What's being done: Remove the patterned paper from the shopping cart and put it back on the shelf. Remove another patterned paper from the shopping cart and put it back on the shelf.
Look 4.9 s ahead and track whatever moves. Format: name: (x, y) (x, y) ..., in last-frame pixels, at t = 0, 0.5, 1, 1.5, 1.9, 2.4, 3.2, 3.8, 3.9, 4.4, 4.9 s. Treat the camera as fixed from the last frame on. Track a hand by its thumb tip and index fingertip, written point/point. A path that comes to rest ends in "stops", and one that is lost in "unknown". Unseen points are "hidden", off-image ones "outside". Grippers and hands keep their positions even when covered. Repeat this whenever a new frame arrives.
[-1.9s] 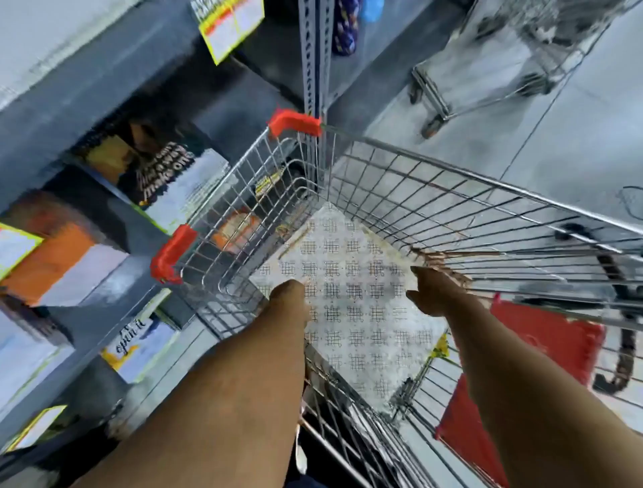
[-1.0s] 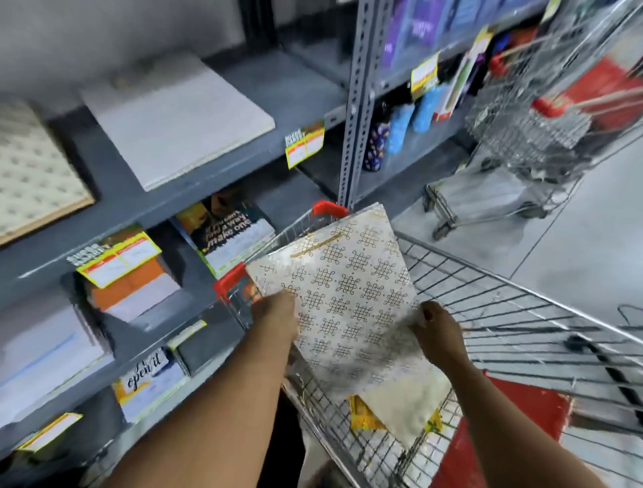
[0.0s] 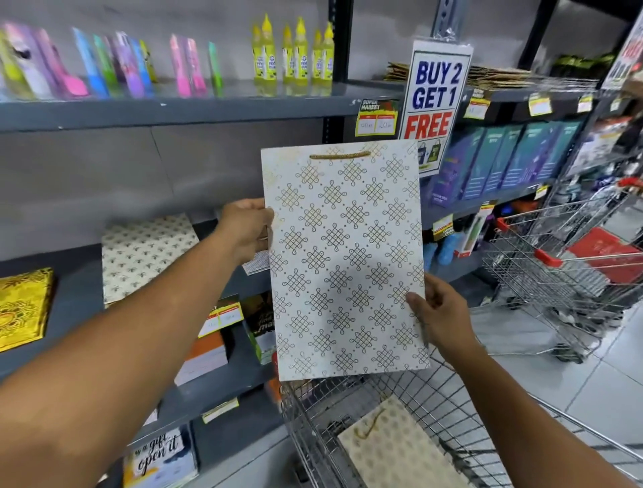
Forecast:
white paper bag with gold knot pattern: (345, 260) (292, 269) (273, 245) (272, 243) (271, 228) stops
beige paper bag with small motifs: (402, 453) (402, 453) (402, 453) (402, 453) (402, 453) (402, 453) (410, 463) (405, 463) (398, 444) (395, 331) (384, 272)
left hand: (274, 212)/(281, 205) (228, 235)/(232, 229) (219, 225)/(222, 223) (225, 227)/(226, 227) (256, 206)/(247, 193) (369, 377)/(364, 369) (349, 438)/(347, 439) (352, 458)/(351, 458) (348, 440)/(346, 440) (346, 308)/(347, 303) (334, 242)/(334, 232)
right hand: (409, 295)/(414, 272) (354, 277)/(360, 268) (321, 232)/(319, 233) (319, 230)/(318, 234) (338, 235)/(335, 224) (440, 433)/(441, 419) (451, 484)/(451, 481) (450, 470)/(445, 473) (446, 465)/(443, 464) (448, 363)/(445, 363) (440, 299)/(437, 294)

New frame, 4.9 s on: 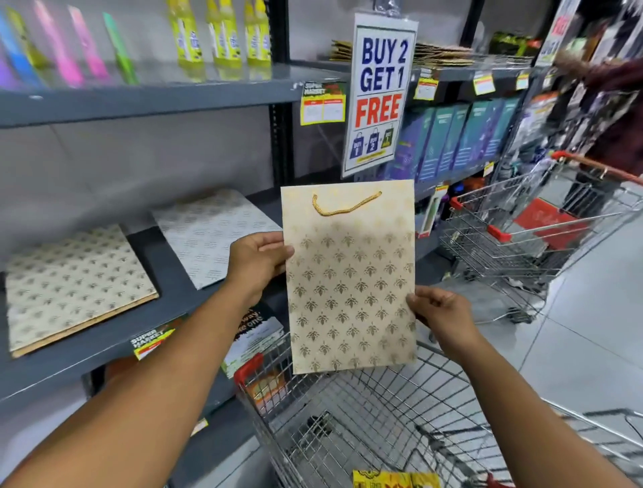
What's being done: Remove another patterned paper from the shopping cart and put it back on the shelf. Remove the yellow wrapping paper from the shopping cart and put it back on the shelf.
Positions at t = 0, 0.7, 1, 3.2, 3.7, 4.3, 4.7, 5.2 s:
beige paper bag with small motifs: (350, 277) (96, 274) (89, 288) (100, 276) stops
yellow paper with red and green pattern: (397, 480) hidden hidden (391, 475) (336, 347) (177, 318) outside outside
left hand: (292, 250)/(291, 238) (11, 257)/(21, 263) (4, 277)/(13, 275) outside (302, 344)/(296, 339) (129, 312)/(136, 319) outside outside
right hand: (410, 299)/(407, 294) (145, 254)/(148, 254) (131, 260)/(133, 267) (422, 452)/(418, 453) (374, 381)/(375, 374) (234, 344)/(236, 335) outside outside

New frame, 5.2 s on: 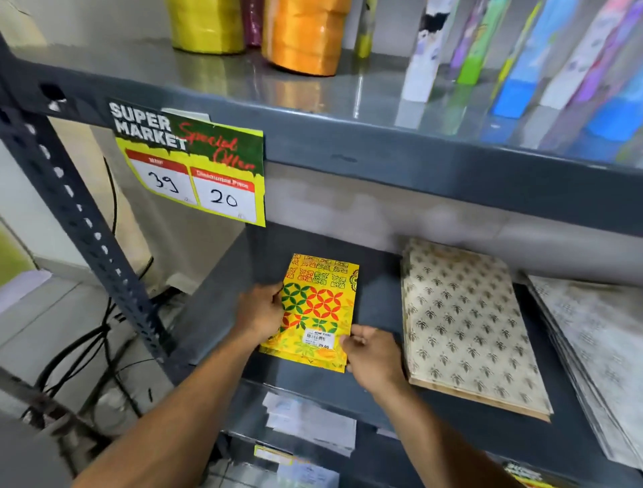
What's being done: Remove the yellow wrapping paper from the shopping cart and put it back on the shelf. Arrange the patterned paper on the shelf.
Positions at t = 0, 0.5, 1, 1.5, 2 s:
white paper bag with gold knot pattern: (603, 357) (603, 357) (603, 357) (603, 357) (629, 388)
beige paper bag with small motifs: (467, 322) (467, 322) (467, 322) (464, 320) (508, 330)
left hand: (277, 293)/(287, 288) (291, 390)/(275, 296) (297, 367)/(265, 289) (455, 405)/(424, 324) outside/(601, 375)
right hand: (341, 335)/(349, 328) (349, 277)/(360, 259) (346, 249)/(347, 257) (514, 353)/(507, 346) outside

